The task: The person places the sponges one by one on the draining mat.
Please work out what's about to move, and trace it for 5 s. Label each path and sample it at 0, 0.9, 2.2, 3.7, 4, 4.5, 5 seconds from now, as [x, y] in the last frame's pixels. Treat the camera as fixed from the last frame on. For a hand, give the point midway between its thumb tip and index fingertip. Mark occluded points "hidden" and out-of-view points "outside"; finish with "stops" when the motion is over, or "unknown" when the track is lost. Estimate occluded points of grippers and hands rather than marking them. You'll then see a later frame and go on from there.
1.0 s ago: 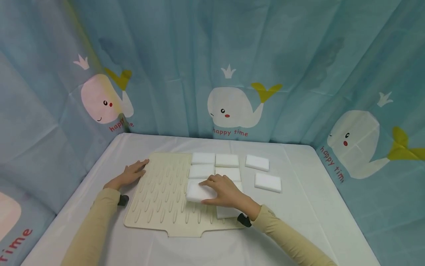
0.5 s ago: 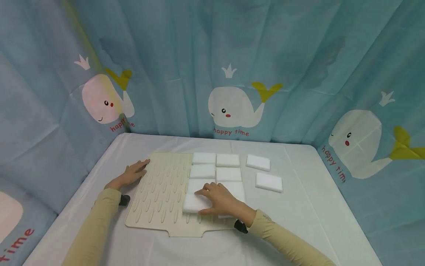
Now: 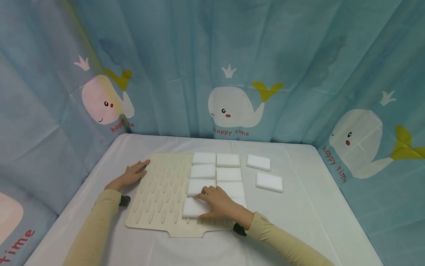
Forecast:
white rectangular sponge: [258, 163] [258, 163] [258, 163] [257, 162] [256, 160] [249, 157] [238, 157]
right hand: [191, 211] [208, 197] [246, 173] [257, 163] [256, 161] [249, 159] [238, 159]

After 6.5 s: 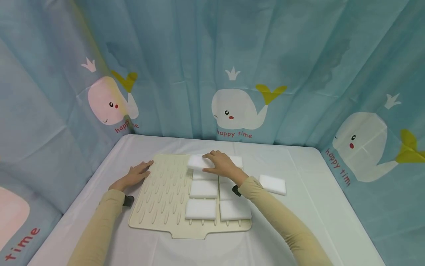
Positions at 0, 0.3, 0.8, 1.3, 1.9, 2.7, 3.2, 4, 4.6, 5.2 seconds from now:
white rectangular sponge: [200, 163] [191, 165] [178, 169] [176, 172] stops
right hand: [198, 165] [189, 167] [177, 170] [173, 173] [174, 173] [187, 169] [195, 169] [214, 169] [231, 172] [245, 177]

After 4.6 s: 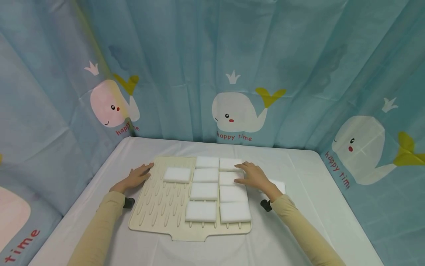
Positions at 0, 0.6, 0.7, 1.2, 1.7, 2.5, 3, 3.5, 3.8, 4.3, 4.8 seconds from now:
white rectangular sponge: [276, 186] [276, 186] [276, 186] [276, 186] [271, 186] [272, 186] [267, 181] [257, 176] [250, 176] [237, 174] [225, 174]
right hand: [231, 174] [245, 179] [247, 180] [255, 185] [263, 187] [270, 187] [263, 182] [254, 177] [247, 176] [235, 175] [222, 175]

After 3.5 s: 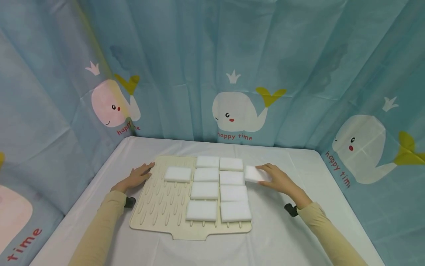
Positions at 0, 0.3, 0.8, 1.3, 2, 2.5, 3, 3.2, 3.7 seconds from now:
white rectangular sponge: [258, 175] [250, 175] [238, 173] [225, 173] [208, 176] [195, 180] [183, 185] [179, 187] [172, 191]
right hand: [254, 177] [247, 175] [235, 174] [222, 175] [204, 178] [191, 183] [179, 187] [174, 188] [168, 193]

